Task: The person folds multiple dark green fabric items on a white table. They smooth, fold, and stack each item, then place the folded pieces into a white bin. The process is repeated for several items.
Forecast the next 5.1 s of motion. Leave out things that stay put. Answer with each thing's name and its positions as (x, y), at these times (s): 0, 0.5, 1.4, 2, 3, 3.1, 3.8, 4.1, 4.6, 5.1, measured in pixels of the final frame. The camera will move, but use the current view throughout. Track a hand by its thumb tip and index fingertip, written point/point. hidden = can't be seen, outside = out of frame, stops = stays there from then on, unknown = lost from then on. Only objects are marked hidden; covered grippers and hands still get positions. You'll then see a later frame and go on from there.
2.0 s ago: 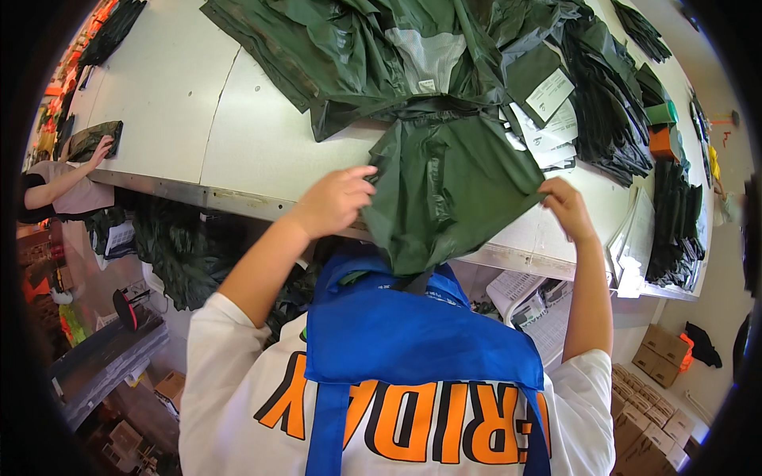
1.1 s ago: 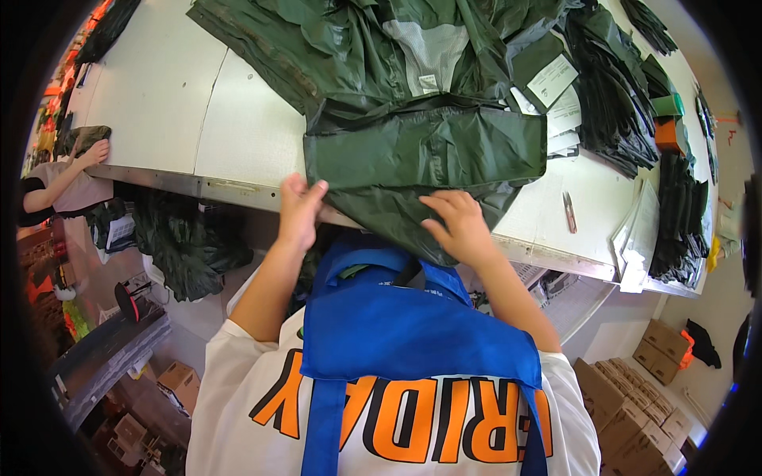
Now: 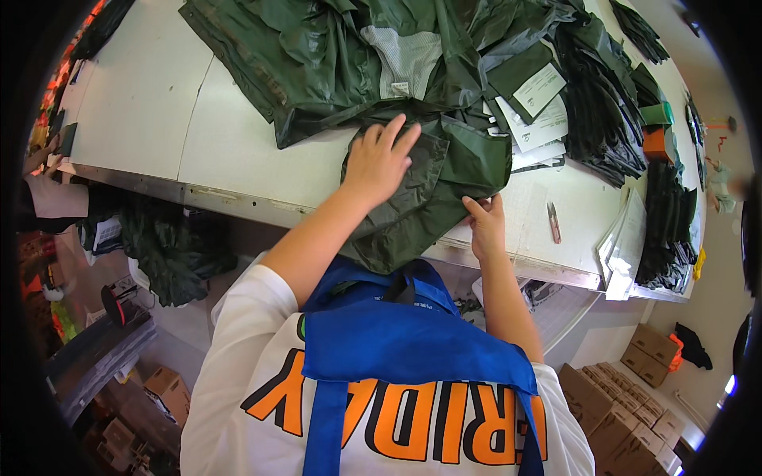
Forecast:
dark green rain jacket: (383, 65) (385, 65) (381, 59) (373, 56) (377, 56) (375, 53) (371, 55) (375, 51) (368, 59) (360, 73)
left hand: (407, 164)/(413, 132) (409, 167)/(410, 149) (404, 207)/(415, 176) (402, 225)/(408, 202) (399, 176)/(396, 171) (400, 174)/(396, 171) (390, 162)/(386, 154) (375, 159)/(388, 141) (365, 163)/(362, 163) (409, 188)/(415, 178)
right hand: (467, 198)/(477, 187) (476, 203)/(482, 189) (443, 234)/(423, 208) (425, 198)/(444, 173) (446, 146)/(453, 144) (445, 144)/(452, 140) (424, 173)/(424, 148) (432, 160)/(439, 146) (425, 175)/(437, 165) (440, 186)/(442, 162)

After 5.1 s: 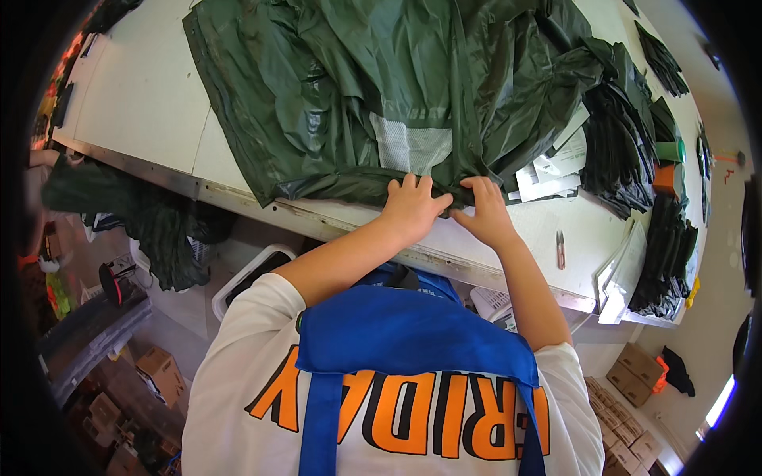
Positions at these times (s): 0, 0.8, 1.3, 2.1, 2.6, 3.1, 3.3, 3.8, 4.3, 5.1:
dark green rain jacket: (393, 86) (403, 93) (398, 97) (397, 97) (383, 89) (388, 92) (380, 99) (390, 125) (382, 106) (337, 142)
left hand: (431, 208)/(438, 198) (447, 221)/(443, 215) (429, 214)/(426, 213) (337, 196)/(336, 193) (338, 211)/(335, 214) (332, 199)/(312, 172) (399, 245)/(393, 223) (233, 188)/(219, 188) (224, 179)/(205, 170) (317, 154)/(324, 135)
right hand: (460, 207)/(465, 185) (466, 203)/(462, 206) (461, 226)/(466, 220) (475, 226)/(479, 224) (460, 230)/(465, 227) (530, 243)/(532, 233) (397, 222)/(395, 187) (475, 275)/(469, 272) (491, 35)/(496, 31) (290, 152)/(262, 100)

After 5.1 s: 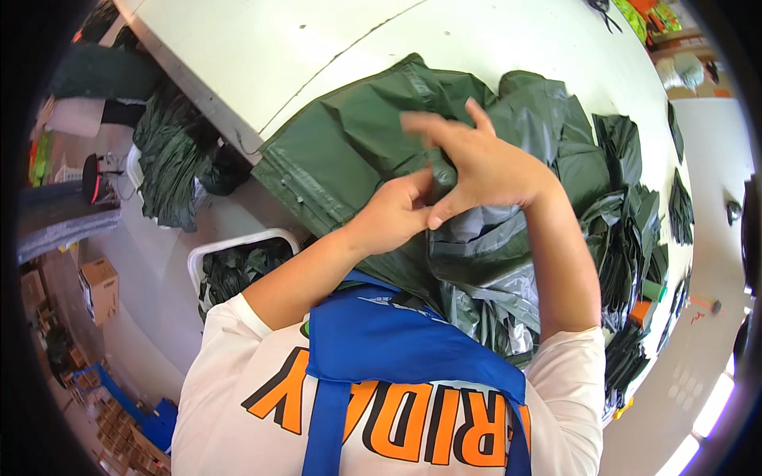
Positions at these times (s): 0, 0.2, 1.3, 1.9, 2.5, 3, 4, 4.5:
dark green rain jacket: (470, 220) (451, 202) (443, 204) (441, 198) (461, 210) (466, 204) (477, 222) (473, 227)
left hand: (439, 213)/(449, 198) (388, 209)/(385, 186) (306, 210)/(302, 207) (330, 190)/(325, 186) (334, 167)/(333, 150) (356, 159)/(355, 152) (380, 148)/(380, 143) (404, 171)/(409, 168)
right hand: (431, 208)/(425, 138) (426, 185)/(430, 172) (402, 209)/(403, 200) (345, 228)/(345, 217) (397, 186)/(392, 185) (361, 192)/(367, 186) (393, 219)/(397, 212) (423, 222)/(422, 212)

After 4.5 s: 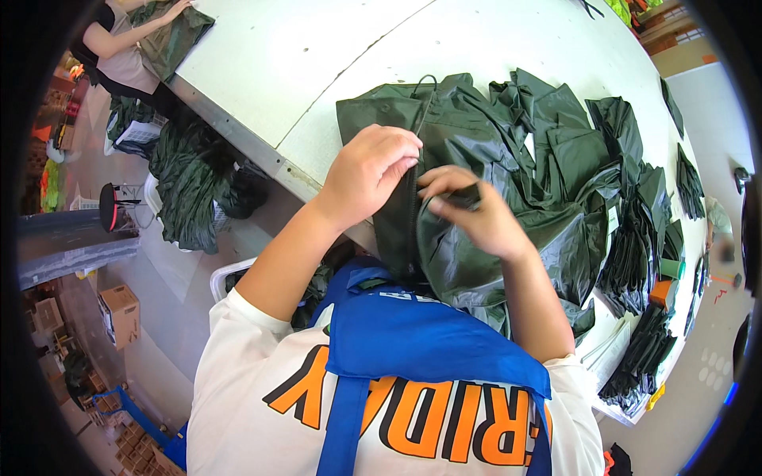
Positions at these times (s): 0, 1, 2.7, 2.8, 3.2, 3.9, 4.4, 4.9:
dark green rain jacket: (476, 202) (505, 224) (544, 167) (552, 189) (468, 217) (457, 209) (461, 212) (451, 219)
left hand: (408, 159)/(412, 155) (418, 206)/(418, 178) unknown
right hand: (431, 203)/(429, 194) (480, 229)/(493, 186) (554, 311)/(549, 318) (567, 325)/(561, 332) (518, 323)/(531, 313) (509, 295)/(514, 295) (551, 307)/(557, 309) (436, 230)/(439, 226)

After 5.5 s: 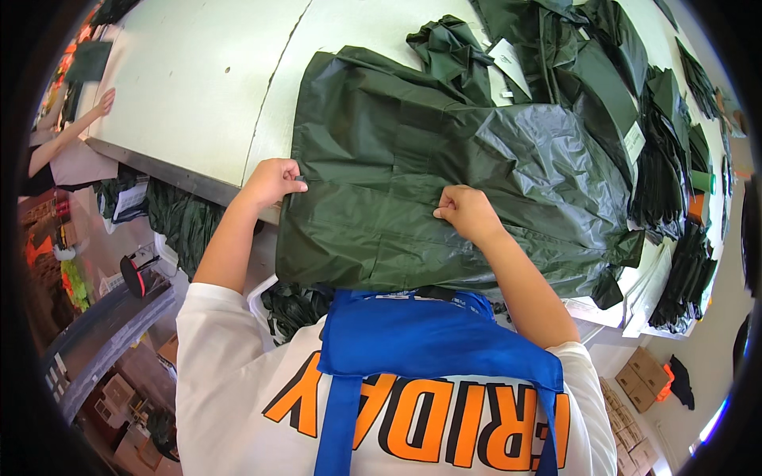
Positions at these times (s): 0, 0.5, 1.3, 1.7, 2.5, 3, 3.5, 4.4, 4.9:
dark green rain jacket: (452, 190) (446, 187) (483, 172) (471, 205) (506, 114) (520, 69) (514, 134) (494, 157) (501, 155)
left hand: (302, 189)/(292, 185) (298, 195)/(288, 190) (292, 78)/(294, 68) (300, 221)/(309, 204) unknown
right hand: (438, 215)/(448, 209) (439, 217)/(450, 211) (681, 203)/(685, 191) (615, 293)/(616, 289) unknown

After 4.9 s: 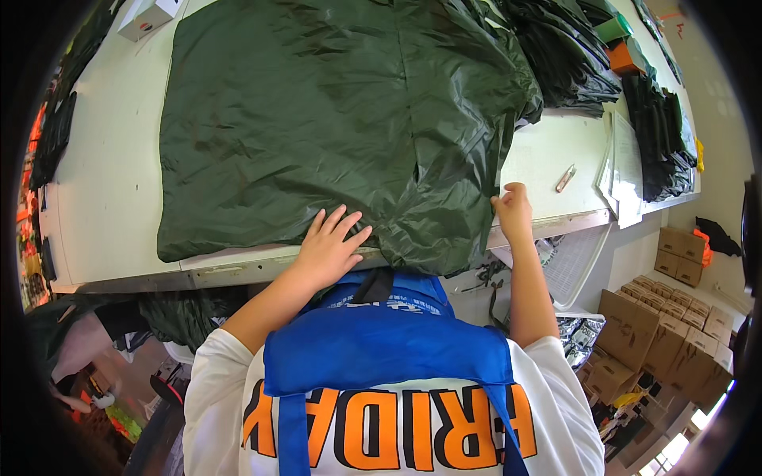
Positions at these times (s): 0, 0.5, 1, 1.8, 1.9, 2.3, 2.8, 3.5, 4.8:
dark green rain jacket: (345, 131) (339, 151) (327, 141) (325, 125) (322, 127) (301, 129) (286, 144) (277, 147) (313, 133)
left hand: (359, 257)/(371, 227) (374, 264)/(395, 223) (384, 261)/(398, 223) (383, 271)/(374, 267) (385, 272)/(378, 265) (328, 242)/(319, 222) (224, 208)/(215, 195) (226, 218)/(257, 192) (252, 215)/(260, 218)
right hand: (499, 195)/(512, 186) (444, 276)/(447, 265) (561, 289)/(536, 280) (495, 134)/(498, 128) (481, 160)/(483, 145) (428, 173)/(427, 156) (284, 172)/(273, 169) (318, 181)/(292, 164) (377, 188)/(379, 153)

